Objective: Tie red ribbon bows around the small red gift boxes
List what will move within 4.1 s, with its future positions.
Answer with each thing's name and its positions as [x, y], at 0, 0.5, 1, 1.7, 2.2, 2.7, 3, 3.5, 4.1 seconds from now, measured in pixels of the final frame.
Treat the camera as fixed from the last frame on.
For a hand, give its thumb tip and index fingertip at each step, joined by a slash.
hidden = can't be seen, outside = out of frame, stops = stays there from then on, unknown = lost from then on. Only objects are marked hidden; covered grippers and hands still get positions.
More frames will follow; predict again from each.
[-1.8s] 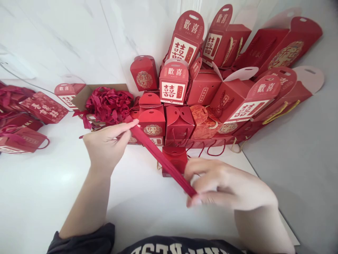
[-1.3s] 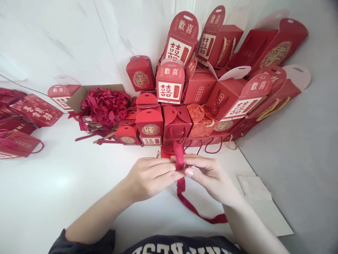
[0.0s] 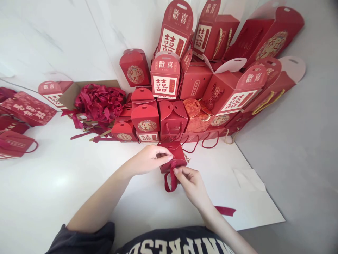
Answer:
red satin ribbon: [172, 179] [176, 174] [175, 175] [180, 178] [181, 178] [182, 178] [182, 178] [177, 164] [161, 147]
left hand: [172, 157]/[175, 161] [167, 147]/[170, 148] [162, 145]/[167, 145] [163, 144]/[162, 150] [164, 146]/[164, 150] [170, 145]/[172, 147] [169, 146]/[171, 148] [133, 121]/[132, 121] [93, 111]/[92, 114]
right hand: [175, 170]/[176, 181] [183, 167]/[180, 166] [179, 152]/[172, 155] [174, 150]/[169, 153] [173, 150]/[169, 152] [173, 151]/[169, 155] [173, 152]/[169, 154] [194, 159]/[194, 164] [203, 171]/[208, 180]

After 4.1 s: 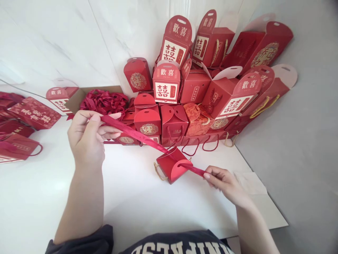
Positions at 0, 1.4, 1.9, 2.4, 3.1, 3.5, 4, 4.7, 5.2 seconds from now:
red satin ribbon: [164, 150] [183, 156] [189, 160] [185, 153] [179, 145] [179, 141] [175, 146] [192, 141] [194, 140]
small red gift box with gold handles: [173, 164] [172, 164] [175, 167] [172, 163] [169, 158] [174, 159] [174, 161] stops
left hand: [101, 115]/[100, 118] [152, 158]/[153, 158] [171, 171]/[153, 168] [147, 161]/[145, 166] [137, 129]/[130, 120] [167, 135]/[161, 137] [184, 140]/[177, 146] [173, 162]/[185, 142] [176, 166]/[176, 153]
right hand: [204, 173]/[209, 182] [206, 121]/[218, 98] [230, 125]/[245, 97] [241, 120]/[245, 108] [212, 118]/[210, 116] [204, 122]/[208, 121] [185, 133]/[187, 123] [205, 127]/[219, 102] [218, 118]/[240, 95]

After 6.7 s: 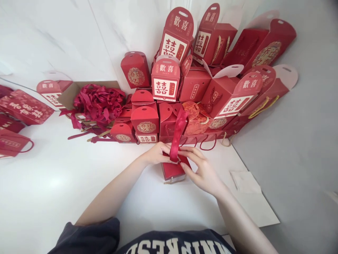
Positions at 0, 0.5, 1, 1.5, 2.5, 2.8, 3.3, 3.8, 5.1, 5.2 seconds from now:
red satin ribbon: [177, 138] [187, 150] [182, 151] [189, 157] [179, 156] [174, 160] [173, 162] [178, 163] stops
small red gift box with gold handles: [175, 167] [175, 165] [175, 167] [176, 165] [181, 159] [177, 165] [174, 166] [175, 167] [175, 163] [175, 164]
left hand: [178, 164]/[179, 162] [178, 166]/[176, 165] [179, 165]/[176, 166] [178, 164]/[179, 164] [177, 165]/[176, 164] [178, 162]/[178, 164] [175, 162]/[178, 163] [177, 163]/[179, 165] [173, 157]/[174, 158] [173, 158]/[174, 158]
right hand: [184, 163]/[177, 155] [198, 145]/[194, 153] [179, 158]/[176, 155] [215, 155]/[214, 159] [150, 176]/[150, 175] [181, 151]/[183, 157] [184, 171]/[179, 172] [184, 164]/[180, 161] [184, 154]/[177, 149] [182, 156]/[175, 151]

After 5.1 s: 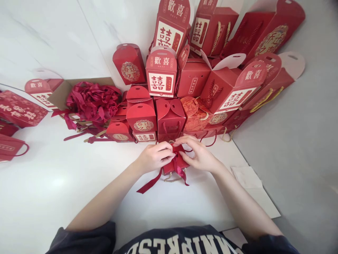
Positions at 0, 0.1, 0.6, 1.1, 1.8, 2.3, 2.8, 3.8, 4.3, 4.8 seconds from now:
left hand: [172, 156]/[173, 157] [172, 156]/[173, 157] [172, 160]/[175, 161] [172, 159]/[175, 160] [172, 160]/[176, 160] [172, 160]/[176, 160] [169, 157]/[169, 153] [165, 157]/[153, 162] [162, 165]/[154, 166] [155, 167]/[153, 168]
right hand: [183, 153]/[176, 148] [181, 154]/[174, 150] [186, 156]/[178, 151] [186, 155]/[180, 153] [190, 163]/[190, 162] [183, 160]/[184, 165] [190, 156]/[197, 160] [188, 160]/[191, 163] [187, 161]/[195, 165] [187, 161]/[194, 166]

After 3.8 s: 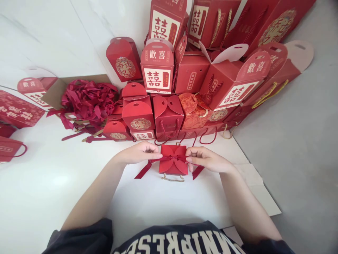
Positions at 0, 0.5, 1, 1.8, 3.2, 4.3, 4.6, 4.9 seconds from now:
left hand: [163, 157]/[151, 161] [160, 164]/[152, 166] [152, 167]/[150, 168] [170, 157]/[169, 159] [173, 159]/[166, 154] [174, 159]/[167, 154] [171, 161]/[170, 156] [169, 159]/[173, 153]
right hand: [187, 159]/[190, 162] [186, 160]/[194, 164] [185, 160]/[193, 165] [184, 160]/[190, 165] [175, 152]/[174, 152] [177, 157]/[173, 162] stops

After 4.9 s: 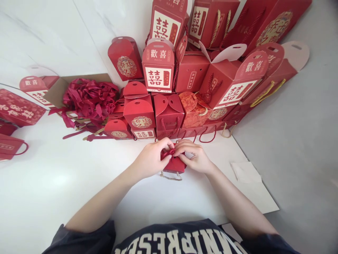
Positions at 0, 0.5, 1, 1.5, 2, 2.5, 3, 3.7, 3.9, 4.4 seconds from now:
left hand: [170, 156]/[173, 151] [169, 154]/[171, 154] [166, 149]/[160, 156] [170, 149]/[167, 155] [163, 153]/[159, 156] [156, 159]/[164, 167] [153, 151]/[164, 154] [157, 149]/[157, 153] [165, 157]/[159, 160] [167, 162]/[158, 155]
right hand: [179, 154]/[174, 158] [180, 150]/[175, 151] [174, 155]/[172, 151] [175, 154]/[174, 154] [181, 152]/[183, 154] [184, 146]/[180, 144] [179, 151]/[180, 151] [178, 154]/[178, 155] [177, 154]/[179, 157] [177, 152]/[179, 158]

